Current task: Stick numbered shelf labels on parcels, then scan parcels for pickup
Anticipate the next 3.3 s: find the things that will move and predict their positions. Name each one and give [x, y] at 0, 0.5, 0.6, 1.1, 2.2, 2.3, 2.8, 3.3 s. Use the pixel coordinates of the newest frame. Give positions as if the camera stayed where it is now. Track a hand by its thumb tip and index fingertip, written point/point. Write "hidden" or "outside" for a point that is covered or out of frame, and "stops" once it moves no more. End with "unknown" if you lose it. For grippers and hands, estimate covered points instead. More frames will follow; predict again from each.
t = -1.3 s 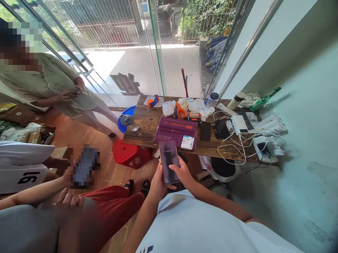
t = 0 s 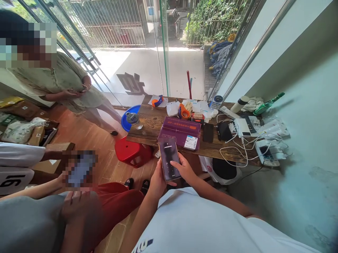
smartphone: [170, 160] [170, 159] [171, 160] [171, 160] [193, 149] stops
left hand: [162, 161]/[165, 153] [161, 162]/[166, 153] [162, 162]/[167, 153] [161, 161]/[167, 153] [187, 146]/[192, 147] stops
right hand: [171, 161]/[170, 155] [180, 155]/[172, 154] [180, 153]/[173, 152] [176, 158]/[172, 153] [202, 147]/[194, 146] [202, 147]/[194, 146] [203, 146]/[195, 146] [199, 143]/[195, 143]

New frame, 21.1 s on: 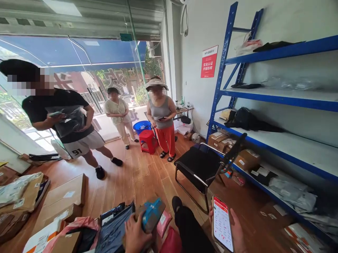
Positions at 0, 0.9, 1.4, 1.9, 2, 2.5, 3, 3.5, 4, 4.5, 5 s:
smartphone: [222, 224] [182, 130] [183, 115] [183, 107] [181, 105] [175, 101] [171, 99] stops
cardboard box with blue tape: [150, 214] [163, 130] [169, 109] [165, 104] stops
left hand: [147, 233]/[143, 213] [164, 131]/[165, 125] [171, 108]/[170, 104] [169, 104]/[169, 103] [169, 106]/[170, 105] [169, 106]/[169, 104] [166, 106]/[165, 105] [167, 106]/[166, 105] [166, 105]/[165, 105] [167, 100]/[166, 100] [167, 99]/[168, 100]
right hand: [225, 209]/[212, 205] [183, 128]/[182, 129] unknown

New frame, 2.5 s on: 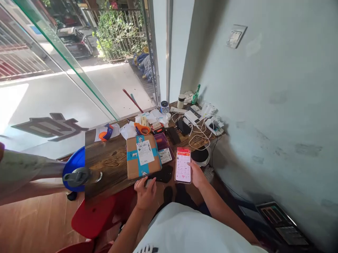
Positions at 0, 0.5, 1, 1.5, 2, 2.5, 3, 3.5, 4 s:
smartphone: [183, 165] [169, 149] [153, 152] [151, 154] [158, 161] [162, 163] [167, 164] [168, 157] [168, 158]
left hand: [153, 184]/[155, 179] [141, 192]/[135, 190] [142, 197]/[137, 195] [139, 197]/[134, 195] [147, 174]/[142, 169] [146, 155]/[152, 162] [155, 153]/[159, 159] [174, 174]/[161, 153] [170, 175]/[159, 154]
right hand: [187, 164]/[185, 158] [172, 142]/[165, 145] [156, 139]/[149, 144] [152, 142]/[149, 147] [158, 151]/[156, 154] [163, 154]/[160, 154] [168, 153]/[163, 155] [174, 148]/[166, 147] [171, 162]/[166, 151]

